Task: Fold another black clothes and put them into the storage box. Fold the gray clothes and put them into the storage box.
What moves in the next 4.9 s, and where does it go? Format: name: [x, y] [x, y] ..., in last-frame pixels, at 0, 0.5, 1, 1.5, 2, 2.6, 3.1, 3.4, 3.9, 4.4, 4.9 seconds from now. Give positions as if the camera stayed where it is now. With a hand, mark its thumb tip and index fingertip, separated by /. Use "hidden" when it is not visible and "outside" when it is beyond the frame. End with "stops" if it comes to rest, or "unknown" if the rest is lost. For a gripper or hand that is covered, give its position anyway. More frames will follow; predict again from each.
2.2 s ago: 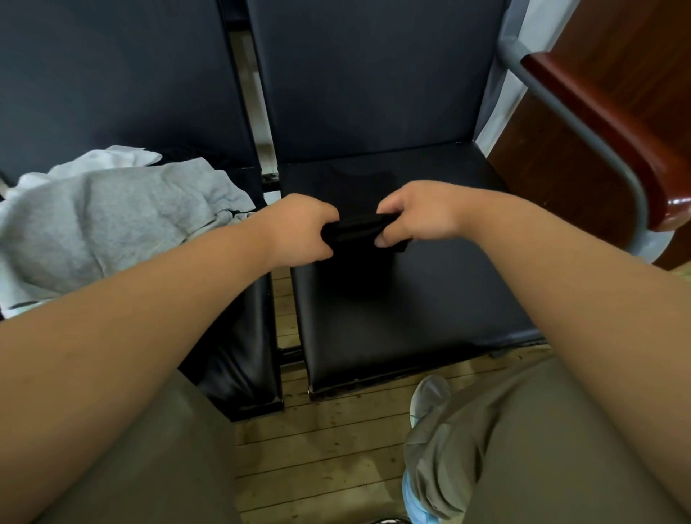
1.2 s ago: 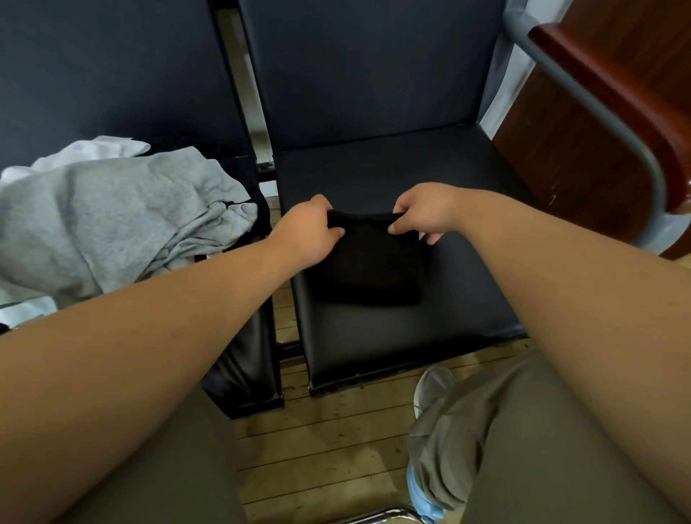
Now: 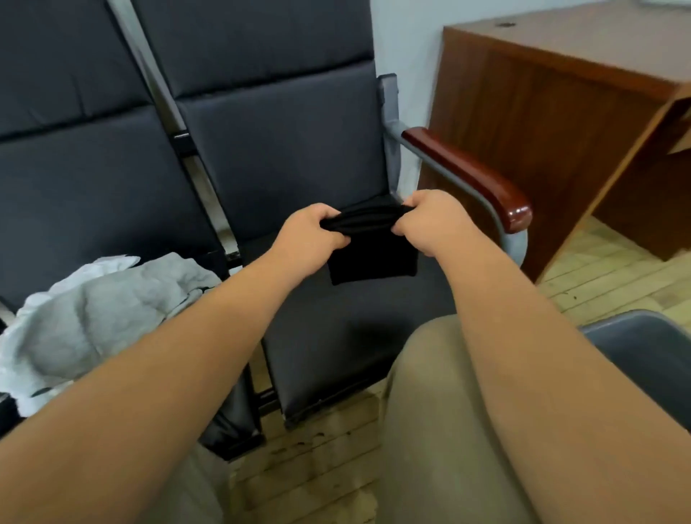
black garment: [371, 244] [597, 294] [661, 382] [626, 413] [626, 413] hidden hidden hidden hidden hidden hidden
gray tank top: [108, 313] [108, 313] [108, 313] [108, 313] [108, 313] [108, 313] [108, 313] [130, 314] [114, 326] [119, 331] [143, 298]
left hand: [349, 240]/[348, 225] [586, 271]/[603, 257] [652, 339]/[672, 341] [648, 337]/[636, 322] [602, 296]/[590, 299] [276, 256]/[285, 265] [111, 312]/[116, 297] [145, 353]/[130, 319] [102, 321]/[106, 331] [125, 277]/[120, 288] [84, 284]/[96, 291]
right hand: [400, 229]/[401, 223] [673, 292]/[685, 273] outside outside [632, 299]/[622, 304] [288, 224]/[283, 237] [173, 294]/[185, 303] [180, 293]/[183, 298] [169, 302]/[167, 306] [150, 287]/[151, 292] [177, 257]/[186, 266]

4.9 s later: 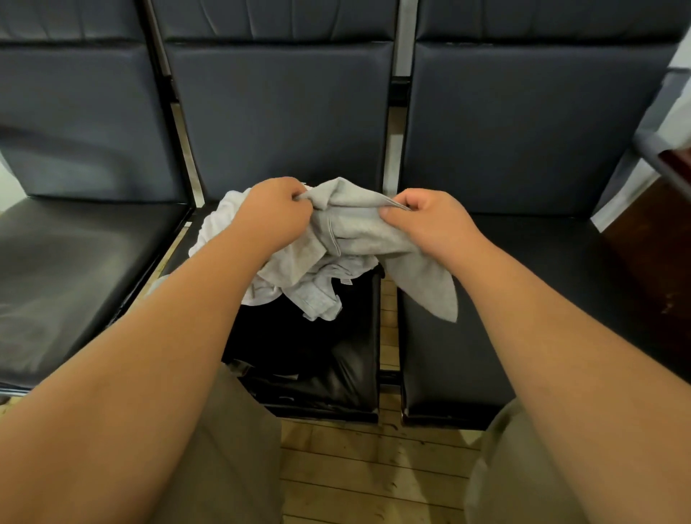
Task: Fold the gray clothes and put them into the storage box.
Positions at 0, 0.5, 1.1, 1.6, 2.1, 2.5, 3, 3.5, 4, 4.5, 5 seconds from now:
gray tank top: [345, 238] [401, 256] [425, 324] [597, 360] [605, 415] [578, 381] [609, 385] [578, 325] [520, 327] [508, 338] [503, 338]
left hand: [298, 201]/[302, 212] [385, 220]/[366, 232] [388, 282]/[364, 272] [561, 378]/[544, 357] [537, 330]/[519, 337] [496, 289]/[473, 299] [503, 270]/[493, 277] [468, 201]/[461, 211] [441, 223]/[434, 227] [463, 271]/[443, 253] [467, 261]/[444, 235]
right hand: [384, 209]/[387, 220] [436, 189]/[433, 202] [501, 290]/[503, 303] outside outside outside outside outside [613, 228]/[620, 221] [556, 265]/[558, 242] [534, 273]/[548, 249]

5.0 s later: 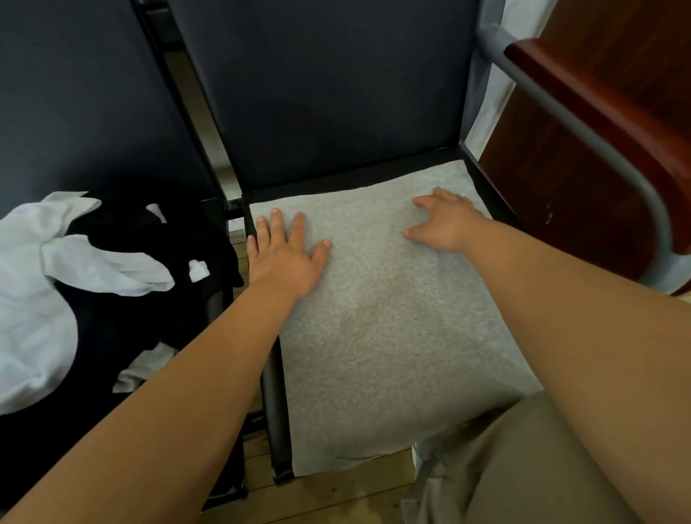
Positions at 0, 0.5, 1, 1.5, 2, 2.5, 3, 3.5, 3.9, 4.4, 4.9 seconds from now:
gray tank top: [389, 319] [392, 312] [390, 310] [389, 314] [389, 314] [389, 314] [390, 327] [396, 349] [397, 295] [378, 259] [374, 257]
left hand: [326, 240]/[298, 212] [335, 252]/[312, 224] [329, 240]/[306, 213] [327, 280]/[301, 247] [398, 446]/[393, 449] [391, 495]/[357, 450] [397, 514]/[389, 479] [408, 512]/[396, 514] [367, 345]/[359, 348] [330, 275]/[333, 275] [296, 252]/[292, 241]
right hand: [406, 232]/[418, 195] [407, 238]/[428, 206] [399, 229]/[421, 195] [426, 228]/[440, 230] [509, 367]/[495, 373] [495, 446]/[513, 436] [501, 439]/[511, 428] [553, 456]/[555, 457] [516, 295]/[528, 305] [434, 229]/[453, 227] [434, 190]/[431, 197]

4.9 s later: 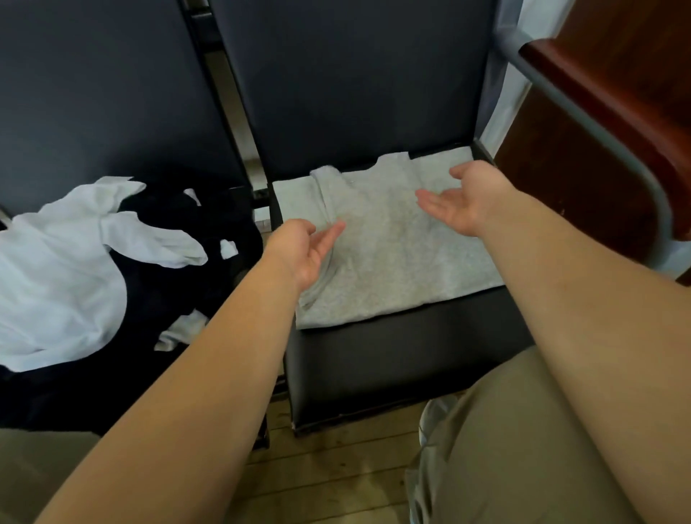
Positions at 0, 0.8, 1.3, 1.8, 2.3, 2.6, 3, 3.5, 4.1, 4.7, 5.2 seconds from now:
gray tank top: [389, 240] [393, 243] [382, 241] [389, 292] [388, 292] [386, 290] [385, 288] [383, 286] [377, 284] [374, 276] [356, 290]
left hand: [317, 233]/[313, 224] [314, 270]/[308, 264] [345, 297]/[352, 280] [332, 262]/[334, 274] [326, 208]/[308, 207] [315, 212]/[318, 207] [309, 209]/[314, 199] [310, 205]/[314, 195] [278, 237]/[278, 224] [314, 342]/[273, 345] [282, 348]/[271, 349]
right hand: [447, 179]/[444, 187] [478, 235]/[500, 219] [417, 268]/[418, 257] [417, 244]/[420, 251] [410, 198]/[418, 170] [401, 197]/[405, 178] [401, 187]/[394, 176] [400, 172]/[397, 170] [367, 178]/[360, 181] [265, 254]/[282, 238] [263, 229]/[269, 225]

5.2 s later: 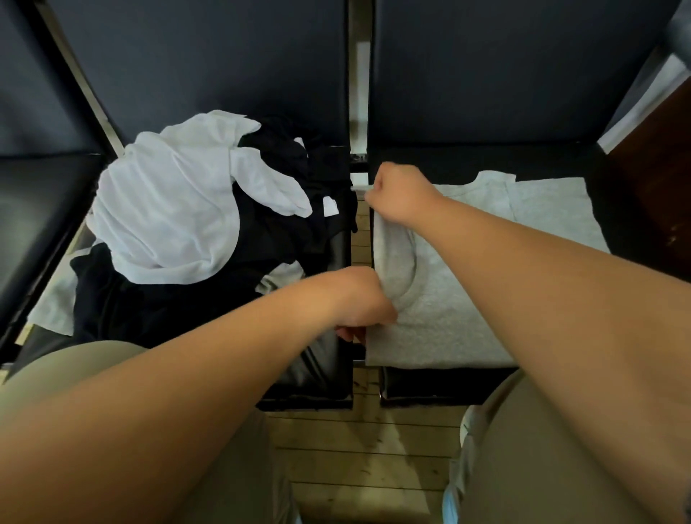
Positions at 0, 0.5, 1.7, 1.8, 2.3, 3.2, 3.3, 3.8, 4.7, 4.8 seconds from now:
gray tank top: [459, 276] [452, 286] [470, 280] [469, 283] [464, 281] [448, 262] [447, 261] [456, 263] stops
left hand: [386, 316]/[376, 315] [399, 331]/[406, 321] [466, 340]/[447, 280] [465, 349]/[452, 279] [409, 333]/[431, 267] [529, 404]/[564, 368] [528, 407]/[573, 374] [538, 359]/[560, 308] [528, 354]/[532, 343] [535, 359]/[549, 331]
right hand: [375, 194]/[379, 191] [358, 209]/[372, 217] [433, 201]/[442, 211] [431, 199]/[437, 201] [468, 202]/[473, 200] [570, 234]/[587, 209] [565, 236]/[582, 219] [553, 234]/[559, 228] [554, 229]/[554, 221] [556, 228]/[557, 221]

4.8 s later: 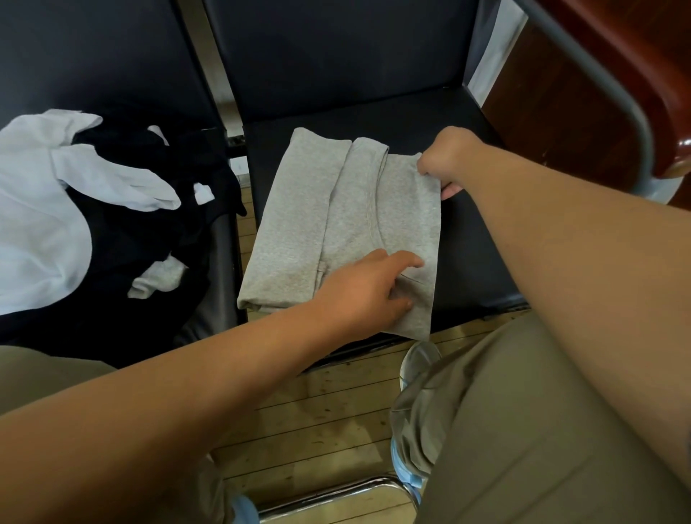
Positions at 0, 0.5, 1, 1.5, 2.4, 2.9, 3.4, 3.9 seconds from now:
gray tank top: [345, 225] [346, 224] [347, 225] [347, 225] [315, 214] [327, 214] [310, 219] [290, 226]
left hand: [410, 298]/[419, 269] [409, 302]/[412, 264] [394, 291]/[402, 283] [405, 298]/[423, 281] [391, 279]/[396, 244] [378, 277]/[432, 253] [278, 293]/[284, 285] [247, 291]/[233, 295]
right hand: [425, 173]/[427, 166] [427, 172]/[427, 170] [428, 172]/[428, 151] [429, 162]/[428, 160] [351, 128]/[343, 127] [395, 132]/[386, 135] [351, 119]/[351, 111] [303, 136]/[316, 111]

